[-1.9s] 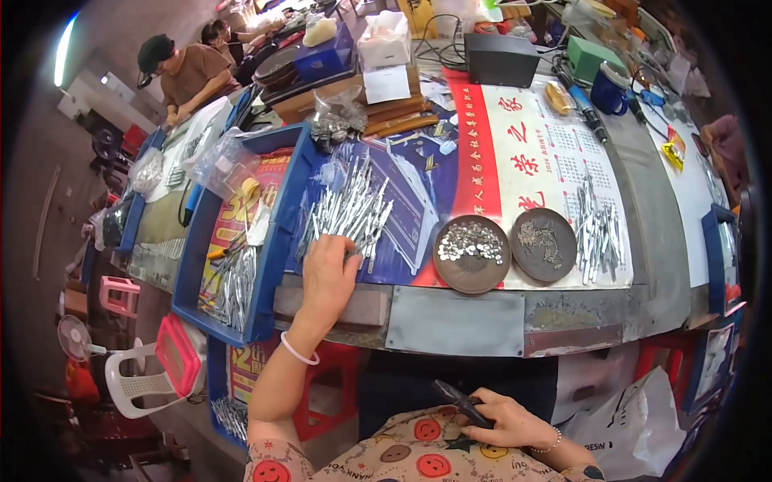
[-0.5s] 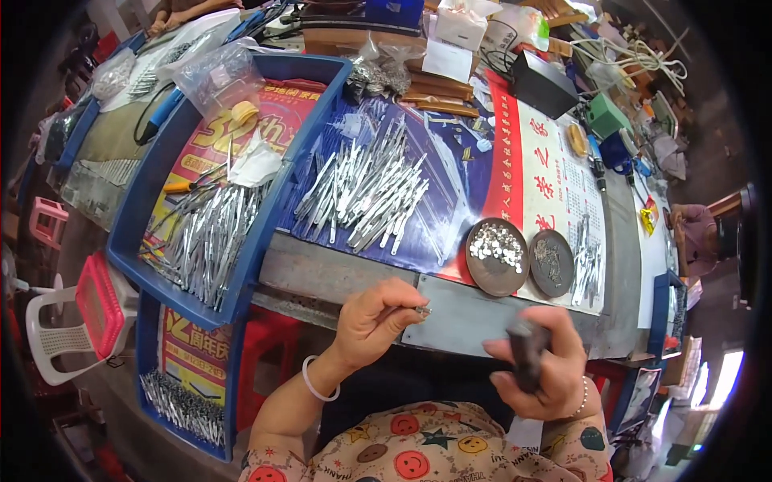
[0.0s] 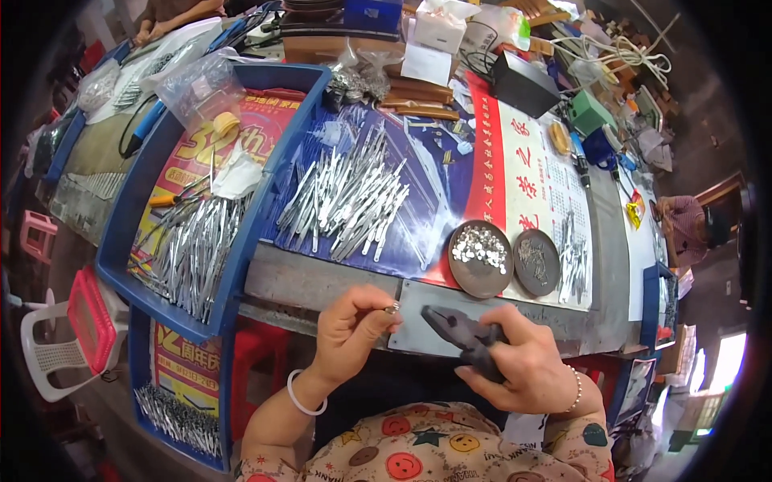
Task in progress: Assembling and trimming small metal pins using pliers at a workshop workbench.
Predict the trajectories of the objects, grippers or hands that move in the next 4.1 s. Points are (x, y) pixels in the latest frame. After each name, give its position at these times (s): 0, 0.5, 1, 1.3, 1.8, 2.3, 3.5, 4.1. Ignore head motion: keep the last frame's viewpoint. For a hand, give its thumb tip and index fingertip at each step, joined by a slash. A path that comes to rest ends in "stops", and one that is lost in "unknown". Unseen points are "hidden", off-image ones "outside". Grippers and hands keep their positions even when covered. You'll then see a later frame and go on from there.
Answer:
black pliers: (468, 339) (448, 375) (448, 380) (447, 387) (440, 378) (439, 382) (418, 411) (428, 402)
slim silver metal pin: (393, 310) (406, 355) (416, 360) (410, 358) (404, 360) (407, 360) hidden hidden
left hand: (388, 319)/(391, 311) (398, 355)/(402, 357) (410, 359)/(410, 363) (406, 357)/(405, 359) (400, 356)/(401, 360) (402, 357)/(401, 363) (204, 396)/(194, 386) outside
right hand: (461, 378)/(485, 364) (462, 414)/(471, 390) (463, 406)/(475, 390) (465, 433)/(451, 411) (452, 416)/(458, 391) (456, 410)/(466, 397) (428, 447)/(421, 430) (434, 436)/(421, 426)

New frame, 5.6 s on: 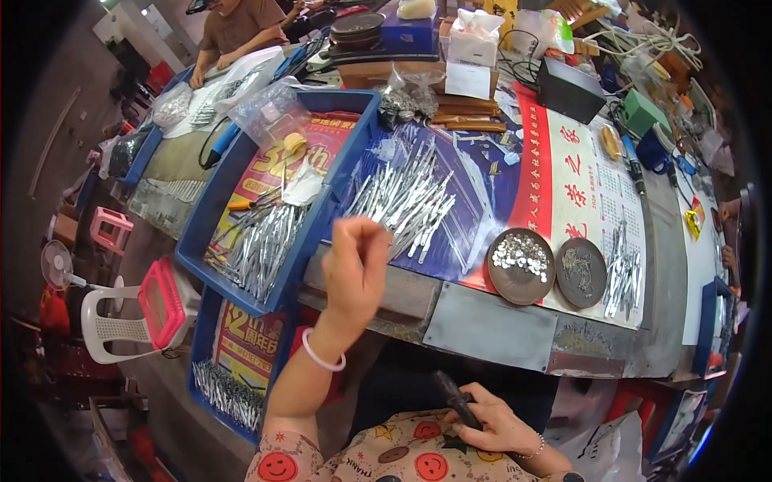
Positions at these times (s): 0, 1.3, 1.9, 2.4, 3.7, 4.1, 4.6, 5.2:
black pliers: (458, 402) (471, 344) (479, 370) (475, 382) (474, 398) (439, 399) (444, 408) (468, 401)
slim silver metal pin: hidden (393, 306) (436, 344) (440, 345) (349, 357) (211, 397) hidden hidden
left hand: (384, 235)/(374, 230) (389, 313)/(396, 307) (430, 343)/(435, 345) (436, 341)/(435, 344) (336, 366)/(337, 365) (215, 390)/(214, 389) (371, 318)/(375, 309) (438, 216)/(431, 214)
right hand: (457, 432)/(450, 420) (470, 383)/(482, 357) (486, 413)/(494, 385) (480, 433)/(475, 408) (471, 435)/(461, 413) (448, 426)/(444, 414) (449, 438)/(452, 425) (472, 430)/(470, 418)

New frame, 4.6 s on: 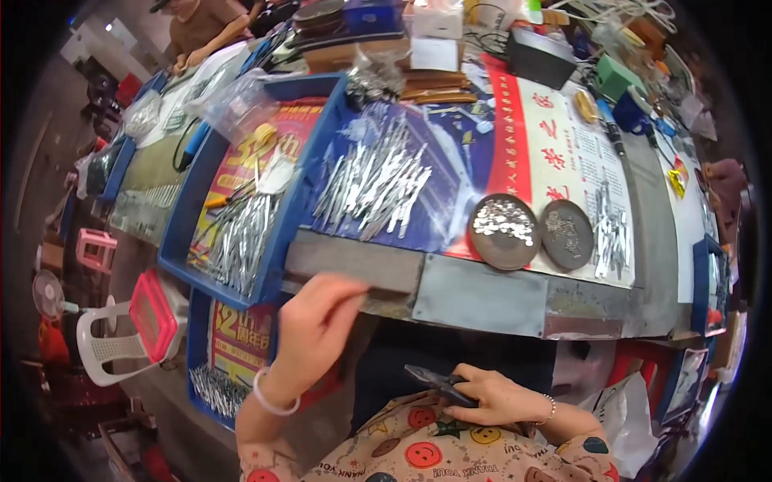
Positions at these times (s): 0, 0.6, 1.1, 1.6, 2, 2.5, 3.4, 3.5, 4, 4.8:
black pliers: (442, 386) (465, 375) (458, 360) (476, 302) (446, 287) (465, 313) (481, 335) (477, 332) (471, 335) (481, 358)
slim silver metal pin: hidden hidden (408, 178) (407, 268) (409, 280) (411, 296) (437, 302) (432, 303) (432, 310) hidden
left hand: (351, 301)/(354, 290) (408, 190)/(401, 188) (401, 185)/(396, 179) (402, 271)/(401, 265) (401, 275)/(399, 271) (403, 286)/(412, 288) (432, 300)/(432, 306) (428, 300)/(430, 305) (430, 307)/(428, 311) (250, 355)/(251, 353)
right hand: (451, 416)/(452, 401) (473, 405)/(469, 392) (464, 394)/(458, 381) (468, 338)/(480, 316) (472, 328)/(471, 297) (482, 353)/(487, 325) (494, 393)/(476, 363) (489, 377)/(486, 341) (491, 366)/(499, 349) (490, 389)/(483, 384)

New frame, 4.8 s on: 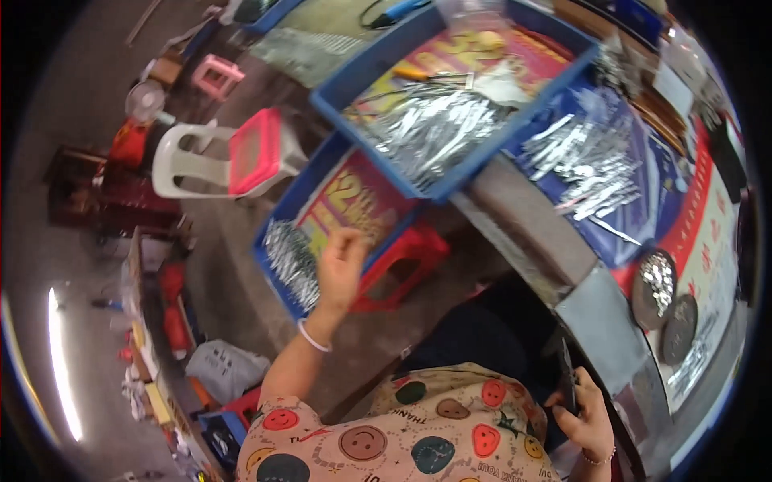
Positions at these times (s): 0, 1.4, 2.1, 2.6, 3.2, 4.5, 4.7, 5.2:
black pliers: (568, 381) (588, 374) (607, 318) (583, 342) (568, 354) (563, 358) (563, 359) (550, 373)
slim silver metal pin: hidden (622, 228) (591, 269) (564, 299) (571, 314) (563, 313) (566, 308) hidden
left hand: (359, 244)/(360, 242) (617, 232)/(617, 221) (580, 287)/(586, 274) (562, 288)/(568, 290) (567, 314)/(567, 313) (559, 312)/(557, 314) (559, 307)/(558, 308) (300, 245)/(302, 243)
right hand: (556, 413)/(552, 404) (568, 400)/(573, 389) (601, 358)/(617, 336) (569, 387)/(593, 366) (564, 397)/(582, 368) (557, 397)/(570, 388) (550, 407)/(554, 387) (544, 411)/(541, 390)

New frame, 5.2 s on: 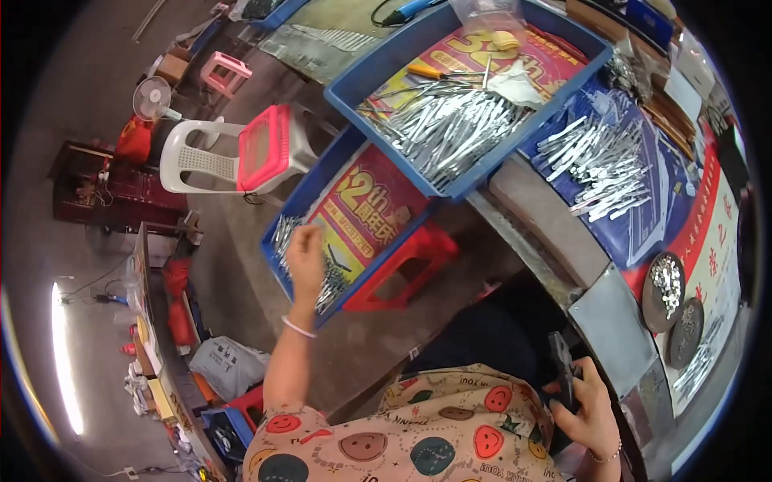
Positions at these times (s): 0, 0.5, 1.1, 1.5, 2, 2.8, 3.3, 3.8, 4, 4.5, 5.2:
black pliers: (564, 374) (541, 358) (560, 392) (571, 383) (608, 360) (625, 311) (593, 355) (590, 364) (588, 372) (582, 358) (575, 363)
slim silver metal pin: hidden hidden hidden (645, 216) (616, 261) (601, 256) (590, 307) (599, 320) (597, 318) (587, 315) (583, 314)
left hand: (322, 235)/(323, 233) (297, 222)/(298, 216) (627, 191)/(626, 185) (653, 189)/(648, 188) (612, 264)/(617, 257) (593, 259)/(598, 255) (588, 302)/(589, 306) (598, 317)/(593, 320) (596, 314)/(590, 317) (586, 311)/(581, 316) (578, 312)/(573, 314)
right hand: (557, 412)/(555, 391) (530, 397)/(540, 387) (547, 420)/(548, 406) (557, 414)/(558, 403) (583, 383)/(592, 373) (613, 355)/(631, 343) (578, 400)/(599, 387) (572, 407)/(590, 390) (567, 426)/(574, 392) (570, 398)/(586, 387) (563, 403)/(567, 388)

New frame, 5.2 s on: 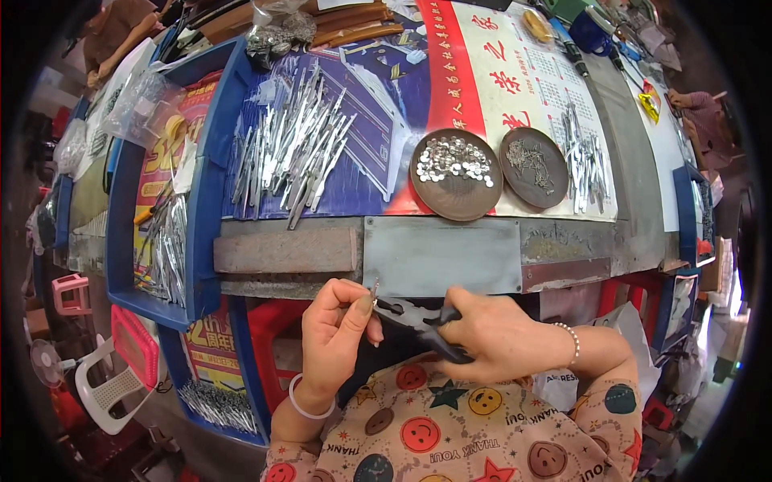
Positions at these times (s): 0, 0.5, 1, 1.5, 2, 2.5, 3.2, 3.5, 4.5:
black pliers: (425, 324) (427, 339) (385, 348) (384, 355) (456, 337) (454, 338) (416, 260) (407, 258) (419, 303)
slim silver metal pin: (373, 296) (305, 333) hidden hidden hidden hidden hidden hidden hidden
slim silver metal pin: hidden hidden hidden hidden hidden (339, 180) (349, 238) (354, 259) (329, 285)
left hand: (364, 302)/(365, 305) (292, 345)/(305, 331) (198, 413)/(197, 410) (214, 367)/(213, 360) (328, 163)/(324, 163) (326, 151)/(330, 153) (335, 246)/(344, 234) (356, 267)/(358, 243) (314, 281)/(328, 275)
right hand: (448, 365)/(444, 346) (451, 374)/(440, 360) (401, 384)/(401, 363) (406, 385)/(415, 367) (460, 367)/(464, 355) (455, 369)/(457, 355) (413, 313)/(420, 289) (408, 312)/(421, 287) (439, 347)/(449, 317)

